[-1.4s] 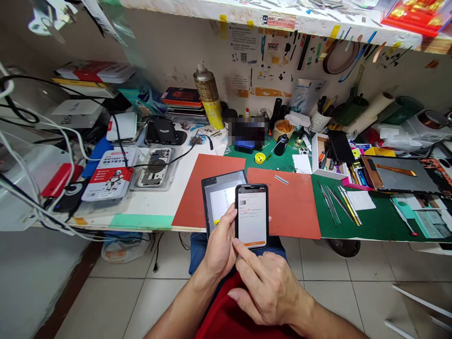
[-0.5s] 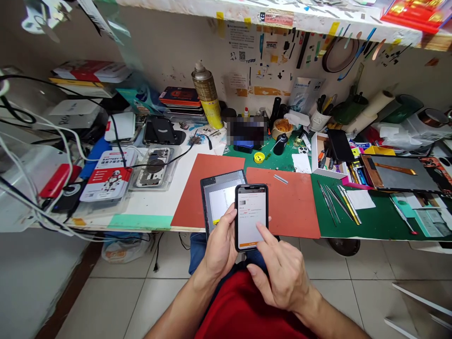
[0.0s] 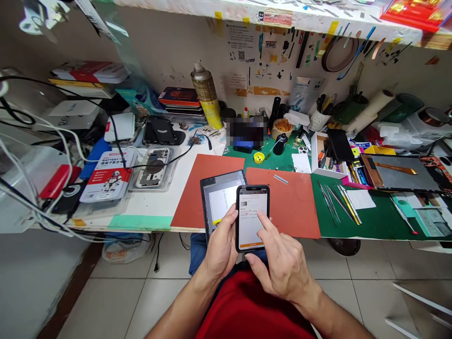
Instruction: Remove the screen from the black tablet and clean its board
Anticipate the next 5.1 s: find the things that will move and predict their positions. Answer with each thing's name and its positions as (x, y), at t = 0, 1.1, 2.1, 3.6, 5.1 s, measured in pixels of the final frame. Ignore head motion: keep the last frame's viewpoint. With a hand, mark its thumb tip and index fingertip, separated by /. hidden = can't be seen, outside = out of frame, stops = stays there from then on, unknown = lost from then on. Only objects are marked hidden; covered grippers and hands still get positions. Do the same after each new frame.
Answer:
right hand: (252, 255)/(255, 236) (256, 256)/(256, 247) (259, 257)/(255, 258) (260, 274)/(253, 269) (256, 263)/(252, 250)

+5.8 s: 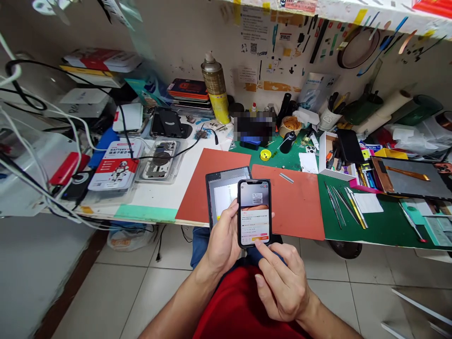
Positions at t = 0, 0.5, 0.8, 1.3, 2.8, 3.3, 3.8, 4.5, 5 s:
left hand: (240, 202)/(255, 196) (242, 203)/(253, 192) (243, 204)/(253, 192) (243, 204)/(254, 193) (247, 204)/(257, 195) (243, 204)/(257, 196) (242, 201)/(257, 192) (257, 207)/(257, 189) (256, 206)/(257, 189)
right hand: (263, 275)/(257, 265) (262, 266)/(257, 265) (263, 263)/(258, 267) (268, 256)/(261, 252) (270, 234)/(271, 218) (249, 274)/(247, 254) (259, 248)/(277, 235) (267, 250)/(282, 232) (263, 245)/(282, 226)

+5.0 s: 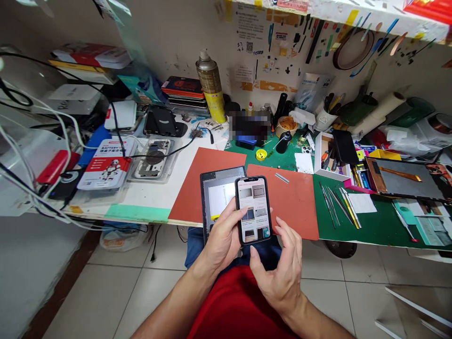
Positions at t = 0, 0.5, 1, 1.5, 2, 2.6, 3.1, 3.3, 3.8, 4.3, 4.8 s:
left hand: (249, 206)/(251, 189) (248, 208)/(250, 188) (250, 212)/(252, 190) (259, 216)/(257, 195) (240, 203)/(256, 194) stops
right hand: (256, 246)/(275, 227) (257, 249)/(271, 233) (254, 246)/(271, 231) (256, 248)/(272, 233) (266, 271)/(258, 265) (262, 272)/(257, 264) (259, 271)/(255, 261) stops

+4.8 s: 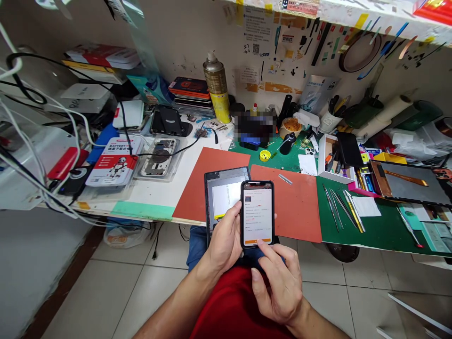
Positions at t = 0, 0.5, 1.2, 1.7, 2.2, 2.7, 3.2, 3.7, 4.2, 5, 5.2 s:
left hand: (243, 201)/(261, 197) (247, 202)/(257, 195) (256, 208)/(259, 197) (247, 205)/(256, 194) (246, 205)/(256, 195) (246, 204)/(257, 196) (247, 204)/(256, 195) (252, 205)/(256, 195) (245, 203)/(260, 201) (251, 206)/(256, 194) (250, 206)/(256, 194)

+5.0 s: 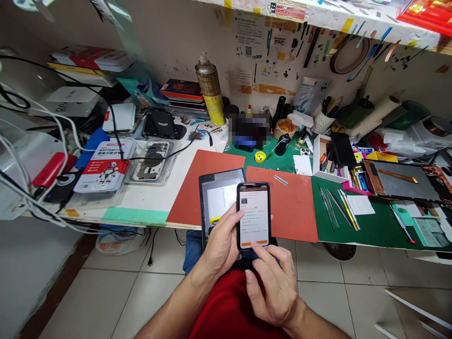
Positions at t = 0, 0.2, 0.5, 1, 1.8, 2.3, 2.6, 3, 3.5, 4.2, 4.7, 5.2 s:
black smartphone with lit screen: (254, 216) (254, 216) (253, 216) (254, 216) (255, 218) (255, 218) (255, 219) (256, 220) (257, 219) (266, 217) (309, 208) (304, 206)
left hand: (246, 208)/(251, 196) (245, 208)/(251, 196) (244, 208)/(251, 195) (244, 207)/(253, 198) (241, 205)/(252, 199) (241, 206)/(254, 199) (242, 206)/(254, 200) (242, 206)/(254, 200) (243, 206)/(254, 199) (250, 206)/(265, 201) unknown
right hand: (255, 271)/(250, 266) (254, 271)/(250, 265) (254, 271)/(250, 266) (245, 269)/(246, 247) (267, 246)/(262, 237) (272, 232)/(268, 216) (273, 231)/(269, 214) (274, 230)/(271, 213) (269, 228)/(269, 210) (257, 232)/(278, 211) (298, 214)/(319, 205) (272, 231)/(270, 232)

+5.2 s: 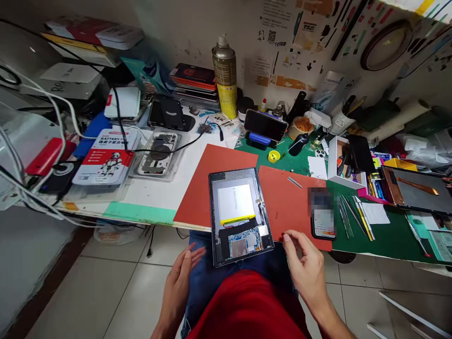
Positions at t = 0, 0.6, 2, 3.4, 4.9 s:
opened black tablet with exposed battery: (239, 215) (238, 217) (230, 233) (271, 205) (254, 206)
left hand: (192, 251)/(196, 245) (211, 250)/(222, 238) (182, 221)/(198, 203) (209, 228)/(206, 208) (328, 259)/(323, 266)
right hand: (289, 238)/(284, 237) (277, 230)/(270, 226) (278, 238)/(264, 230) (304, 216)/(298, 207) (332, 217)/(320, 212)

